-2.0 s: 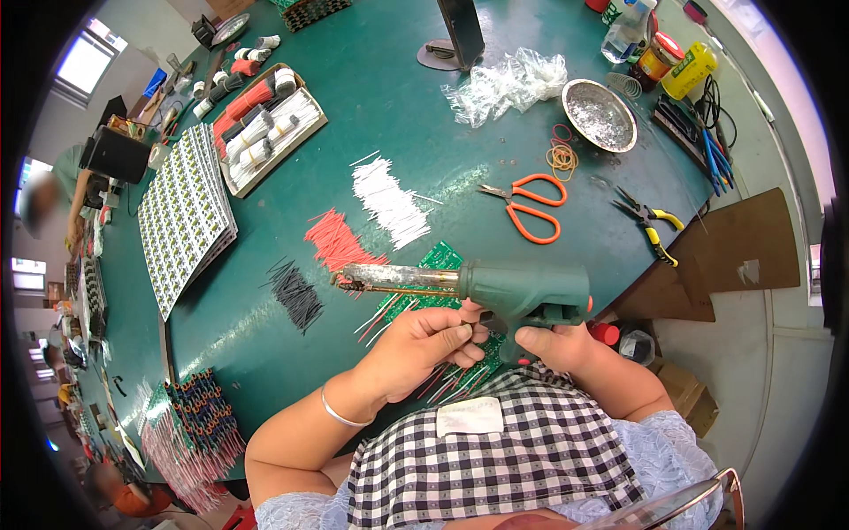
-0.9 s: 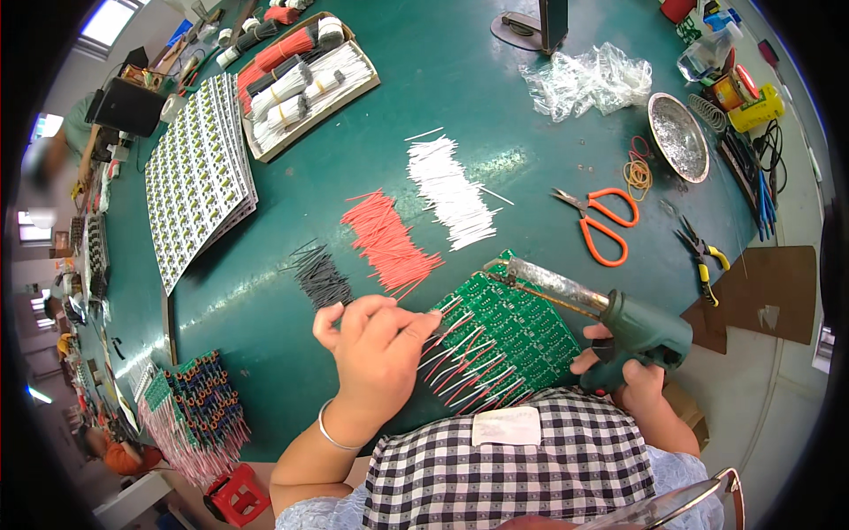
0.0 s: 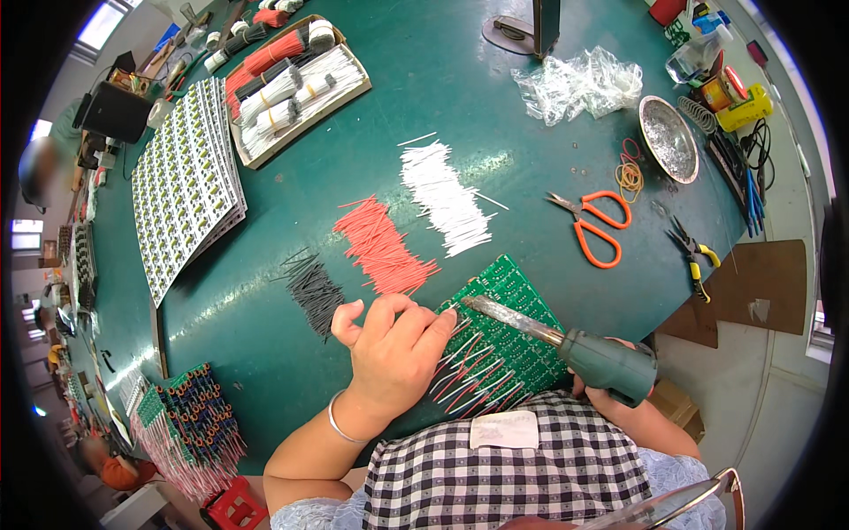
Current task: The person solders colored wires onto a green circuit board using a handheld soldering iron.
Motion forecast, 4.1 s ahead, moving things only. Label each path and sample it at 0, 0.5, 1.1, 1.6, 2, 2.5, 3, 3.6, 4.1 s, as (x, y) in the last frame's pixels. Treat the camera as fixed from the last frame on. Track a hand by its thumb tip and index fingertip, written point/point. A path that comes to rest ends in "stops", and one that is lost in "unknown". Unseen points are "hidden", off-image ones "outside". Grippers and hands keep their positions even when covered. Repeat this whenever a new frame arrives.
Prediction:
green soldering gun: (584, 354) (581, 353) (599, 351) (589, 365) (583, 364) (603, 361) (597, 373) (589, 374) (602, 371)
left hand: (434, 323)/(448, 318) (433, 322)/(448, 317) (429, 326)/(444, 321) (442, 337)/(460, 332) (440, 337)/(459, 332) (442, 334)/(458, 330) (449, 343)/(462, 343) stops
right hand: (573, 389)/(570, 364) (573, 389)/(575, 353) (585, 386)/(590, 346) (583, 394)/(580, 373) (577, 397)/(576, 372) (591, 396)/(589, 360) (588, 406)/(585, 375) (579, 408)/(583, 374) (589, 404)/(584, 378)

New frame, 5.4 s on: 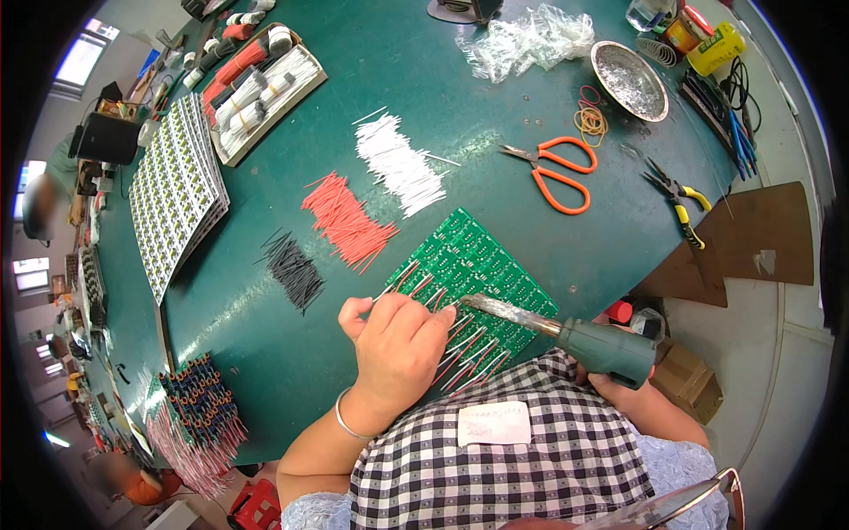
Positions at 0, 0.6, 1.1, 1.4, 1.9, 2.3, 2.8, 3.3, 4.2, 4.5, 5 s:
green soldering gun: (581, 342) (604, 338) (581, 341) (575, 338) (598, 333) (597, 334) (605, 347) (590, 352) (606, 345) (606, 345) (610, 359)
right hand: (579, 378)/(574, 355) (593, 376)/(587, 341) (578, 375)/(577, 344) (575, 374)/(574, 340) (598, 370)/(581, 334) (596, 370)/(582, 334) (593, 381)/(590, 348) (584, 387)/(586, 356) (595, 386)/(596, 342) (596, 385)/(599, 344) (600, 390)/(599, 361)

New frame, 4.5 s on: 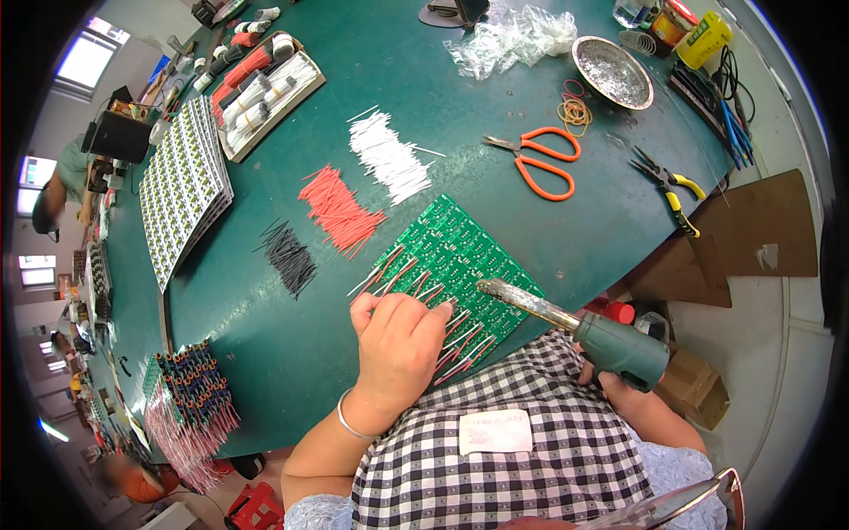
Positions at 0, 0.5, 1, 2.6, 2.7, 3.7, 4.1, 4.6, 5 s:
green soldering gun: (600, 337) (605, 351) (590, 352) (611, 337) (611, 337) (603, 356) (594, 354) (611, 349) (615, 348)
left hand: (437, 316)/(445, 313) (442, 333)/(457, 323) (446, 331)/(458, 324) (446, 330)/(458, 324) (446, 330)/(458, 325) (460, 345)/(472, 336) (459, 345)/(472, 334) (458, 345)/(472, 334) (444, 352)/(454, 347)
right hand: (591, 378)/(593, 336) (596, 384)/(593, 353) (584, 389)/(586, 354) (601, 373)/(595, 351) (603, 372)/(596, 350) (599, 389)/(595, 361) (593, 389)/(592, 357) (604, 385)/(598, 353) (609, 386)/(603, 353)

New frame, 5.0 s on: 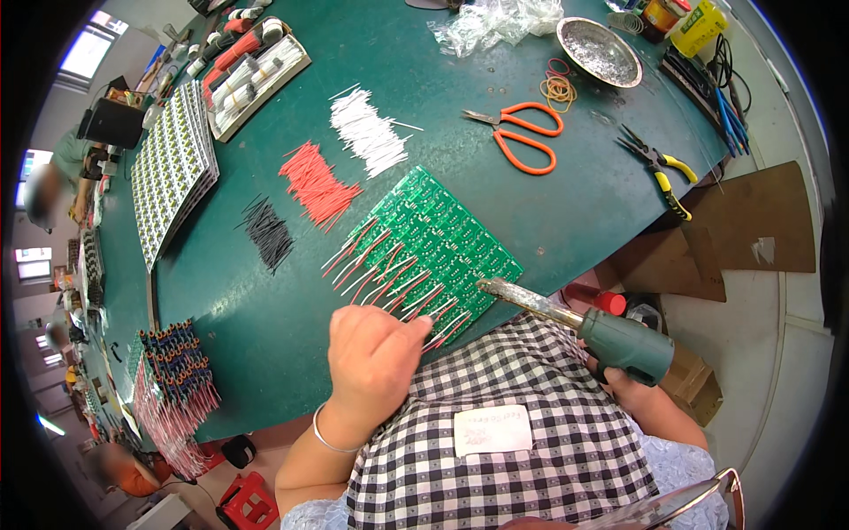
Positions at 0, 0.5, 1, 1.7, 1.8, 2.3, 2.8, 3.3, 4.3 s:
green soldering gun: (602, 334) (583, 338) (605, 319) (691, 130) (692, 158) (628, 339) (595, 352) (587, 348) (625, 323)
left hand: (419, 331)/(427, 325) (439, 319)/(448, 313) (438, 321)/(447, 311) (435, 320)/(444, 310) (436, 318)/(444, 310) (411, 340)/(418, 330) (449, 332)/(456, 327) (449, 330)/(456, 325) (438, 334)/(442, 329)
right hand: (595, 374)/(589, 339) (582, 374)/(581, 341) (587, 361)/(587, 324) (671, 157)/(667, 145) (672, 198)/(672, 170) (602, 379)/(601, 328) (583, 381)/(586, 351) (579, 374)/(582, 347) (615, 357)/(602, 316)

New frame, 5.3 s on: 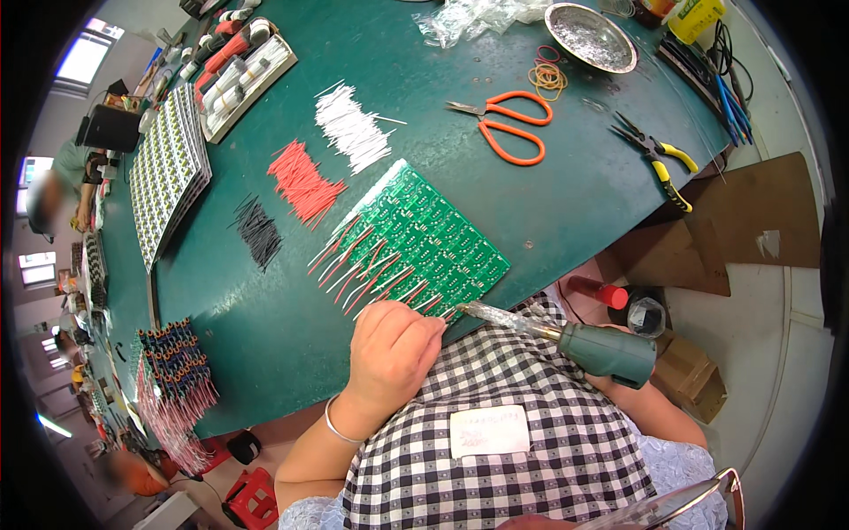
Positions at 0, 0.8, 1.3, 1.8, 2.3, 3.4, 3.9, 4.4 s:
green soldering gun: (582, 346) (613, 321) (619, 317) (608, 340) (597, 342) (592, 344) (610, 329) (610, 325)
left hand: (434, 331)/(436, 325) (433, 328)/(436, 327) (431, 329)/(434, 326) (459, 305)/(466, 301) stops
right hand: (577, 372)/(579, 342) (603, 357)/(598, 315) (605, 351)/(601, 307) (588, 369)/(590, 339) (588, 367)/(591, 342) (584, 369)/(587, 343) (588, 355)/(593, 330) (590, 346)/(593, 321)

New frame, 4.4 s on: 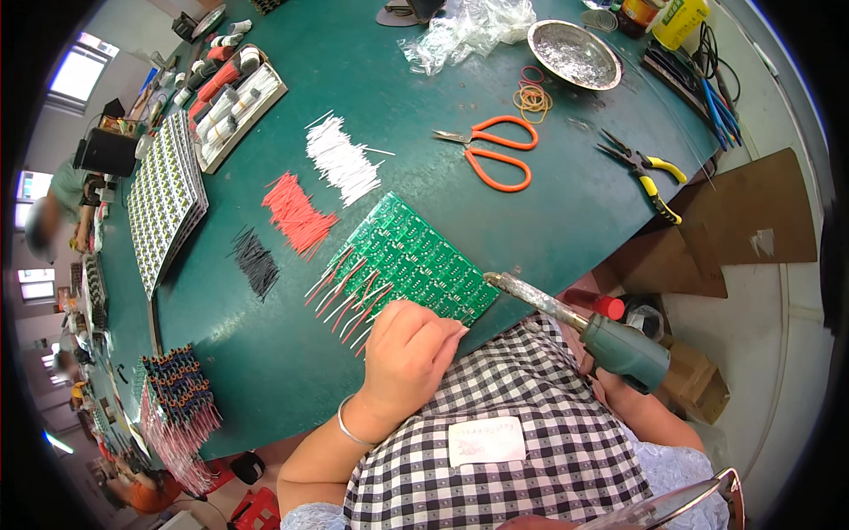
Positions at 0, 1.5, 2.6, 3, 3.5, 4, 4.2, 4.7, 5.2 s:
green soldering gun: (604, 341) (599, 333) (607, 294) (605, 294) (604, 287) (584, 220) (592, 231) (553, 277) (530, 283)
small bunch of black wires: hidden hidden (267, 269) (267, 274) (264, 295) (309, 267) (371, 231) (378, 240) (379, 238)
left hand: (454, 330)/(453, 329) (446, 314)/(442, 312) (270, 272)/(263, 264) (270, 274)/(262, 276) (264, 303)/(259, 292) (308, 279)/(302, 262) (355, 253)/(363, 228) (367, 257)/(369, 246) (370, 256)/(373, 245)
right hand: (585, 362)/(587, 337) (575, 368)/(575, 343) (597, 331)/(587, 302) (593, 333)/(587, 297) (587, 325)/(581, 288) (587, 267)/(576, 221) (582, 273)/(566, 235) (541, 314)/(537, 295) (523, 315)/(525, 291)

